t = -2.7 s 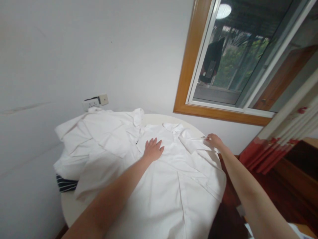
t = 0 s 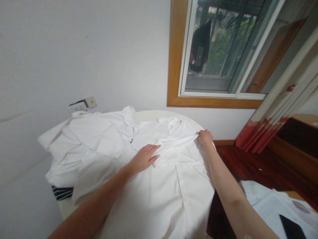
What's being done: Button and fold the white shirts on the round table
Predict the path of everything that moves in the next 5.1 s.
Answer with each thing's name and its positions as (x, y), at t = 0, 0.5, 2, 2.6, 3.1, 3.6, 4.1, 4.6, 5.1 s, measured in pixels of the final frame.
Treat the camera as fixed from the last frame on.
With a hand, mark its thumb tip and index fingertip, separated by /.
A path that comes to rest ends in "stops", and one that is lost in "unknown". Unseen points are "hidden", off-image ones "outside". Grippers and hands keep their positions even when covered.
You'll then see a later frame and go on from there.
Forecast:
white short-sleeved collared shirt: (169, 174) (168, 174) (171, 169) (170, 168) (171, 170) (172, 169) (173, 171) (172, 165) (173, 166)
left hand: (157, 155)/(162, 147) (151, 153)/(152, 156) (144, 154)/(143, 154) (145, 154)/(142, 155) (145, 153)/(142, 155) (148, 148)/(144, 153) (147, 149)/(141, 157) (145, 153)/(135, 160) (155, 148)/(153, 148)
right hand: (201, 135)/(199, 134) (204, 133)/(202, 133) (188, 121)/(191, 121) (192, 119)/(194, 120) unknown

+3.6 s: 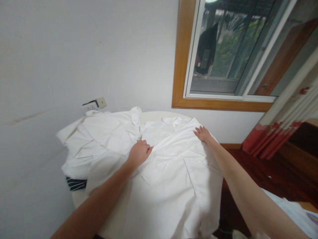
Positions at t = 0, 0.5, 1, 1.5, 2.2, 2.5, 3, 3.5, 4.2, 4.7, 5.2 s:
left hand: (153, 147)/(149, 151) (153, 148)/(147, 155) (151, 151)/(141, 157) (160, 147)/(158, 147) (167, 153)/(170, 146) stops

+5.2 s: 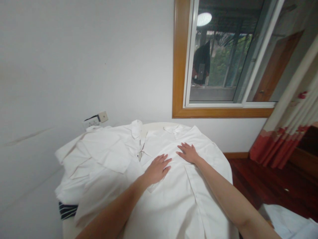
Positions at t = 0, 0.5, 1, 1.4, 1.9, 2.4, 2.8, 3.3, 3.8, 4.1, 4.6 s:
white short-sleeved collared shirt: (181, 181) (181, 181) (181, 181) (181, 181) (181, 181) (181, 181) (181, 176) (180, 177) (183, 179) (183, 184) (182, 194)
left hand: (169, 168)/(172, 160) (169, 168)/(172, 159) (170, 168)/(171, 158) (170, 168)/(171, 159) (170, 171)/(170, 161) (160, 135)/(160, 136) (158, 133)/(155, 129) (156, 132)/(156, 131) (153, 137)/(157, 135) (148, 151)/(155, 150) (150, 185)/(156, 173)

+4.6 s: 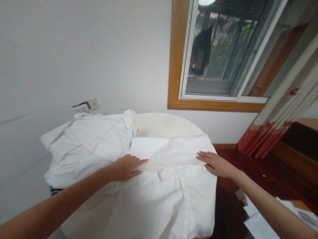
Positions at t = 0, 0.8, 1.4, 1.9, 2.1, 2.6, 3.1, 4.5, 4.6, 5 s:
white short-sleeved collared shirt: (171, 179) (169, 181) (176, 172) (173, 171) (168, 164) (168, 144) (170, 145) (171, 147) stops
left hand: (141, 171)/(147, 161) (146, 141)/(142, 140) (159, 123)/(155, 123) (152, 117)/(148, 115) (141, 113)/(138, 107) (142, 115)/(146, 113) (173, 169)/(173, 160) (176, 176)/(180, 167) (176, 171)/(180, 165) (176, 176)/(181, 164)
right hand: (206, 165)/(196, 159) (198, 141)/(195, 137) (215, 128)/(214, 124) (218, 115)/(216, 114) (208, 113)/(206, 112) (194, 117)/(193, 114) (184, 144)/(180, 145) (185, 165)/(182, 166) (186, 160)/(182, 160) (183, 165)/(180, 154)

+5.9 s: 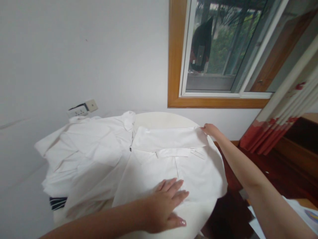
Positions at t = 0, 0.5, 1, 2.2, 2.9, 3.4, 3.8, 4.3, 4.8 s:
left hand: (184, 224)/(189, 192) (143, 129)/(139, 129) (139, 128)/(138, 129) (139, 125)/(136, 125) (164, 131)/(163, 126) (158, 133)/(155, 129) (155, 133)/(152, 128) (170, 142)/(169, 136) (167, 142)/(168, 138)
right hand: (201, 129)/(204, 130) (198, 128)/(200, 130) (198, 125)/(199, 127) (197, 125)/(199, 125) (177, 129)/(177, 125) (185, 128)/(187, 126) (187, 128)/(191, 125) (174, 134)/(174, 131) (176, 138)/(174, 134)

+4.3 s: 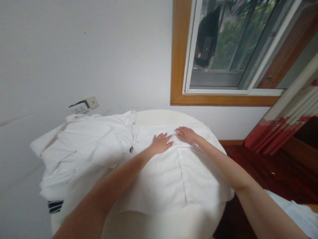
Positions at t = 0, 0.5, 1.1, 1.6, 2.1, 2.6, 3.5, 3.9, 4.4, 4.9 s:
white short-sleeved collared shirt: (175, 166) (175, 166) (175, 166) (176, 162) (179, 157) (178, 136) (173, 138) (175, 138) (176, 138) (181, 141)
left hand: (173, 141)/(172, 135) (171, 142)/(171, 137) (157, 219)/(165, 195) (157, 204)/(166, 197) (135, 180)/(137, 180) (145, 122)/(144, 122) (142, 129)/(143, 128) (174, 138)/(174, 134) (168, 139)/(165, 134) (168, 136)/(169, 131)
right hand: (178, 134)/(177, 129) (180, 137)/(177, 133) (204, 209)/(194, 184) (207, 195)/(191, 184) (242, 179)/(232, 174) (217, 127)/(215, 127) (203, 125)/(205, 125) (179, 137)/(177, 131) unknown

